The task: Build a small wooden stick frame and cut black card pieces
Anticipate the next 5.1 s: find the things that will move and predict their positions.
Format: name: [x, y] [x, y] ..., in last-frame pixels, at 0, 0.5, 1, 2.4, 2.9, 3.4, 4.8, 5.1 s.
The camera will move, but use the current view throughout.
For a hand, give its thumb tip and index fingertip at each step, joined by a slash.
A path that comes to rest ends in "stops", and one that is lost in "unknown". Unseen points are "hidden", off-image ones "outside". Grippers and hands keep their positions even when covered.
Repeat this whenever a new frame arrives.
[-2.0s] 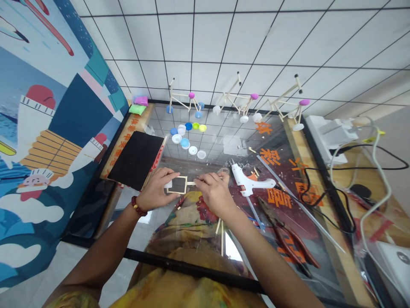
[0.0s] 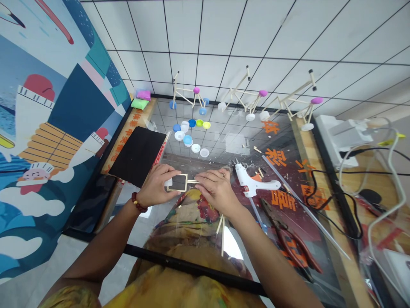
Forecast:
right hand: [198, 185]/[194, 181] [199, 183]/[193, 184] [197, 184]/[191, 183] [200, 181]/[196, 182] [212, 179]/[207, 171] [207, 183]/[203, 176] [194, 183]/[191, 185] [196, 182]/[193, 187]

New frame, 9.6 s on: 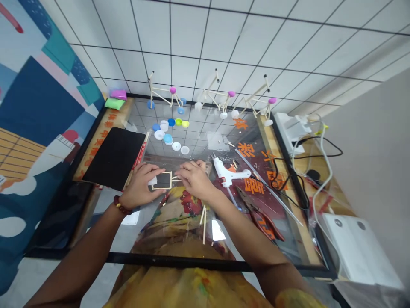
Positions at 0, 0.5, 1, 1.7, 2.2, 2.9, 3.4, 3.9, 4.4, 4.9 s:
right hand: [180, 176]/[176, 177] [182, 179]/[180, 179] [188, 180]/[186, 180] [188, 180]/[186, 180] [184, 176]/[179, 179] [182, 179]/[175, 176] [180, 180]/[175, 179] stops

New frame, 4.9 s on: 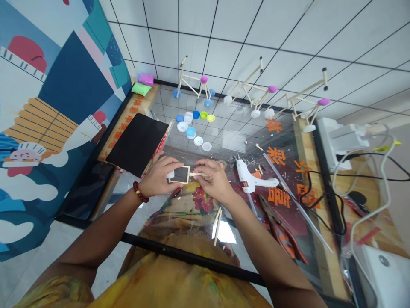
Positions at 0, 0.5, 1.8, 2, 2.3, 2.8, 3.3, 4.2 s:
right hand: [197, 175]/[193, 175] [217, 167]/[210, 161] [199, 171]/[196, 173] [199, 172]/[196, 173] [198, 172]/[195, 173] [198, 172]/[193, 172] [197, 172]/[193, 171] [194, 174]/[192, 169]

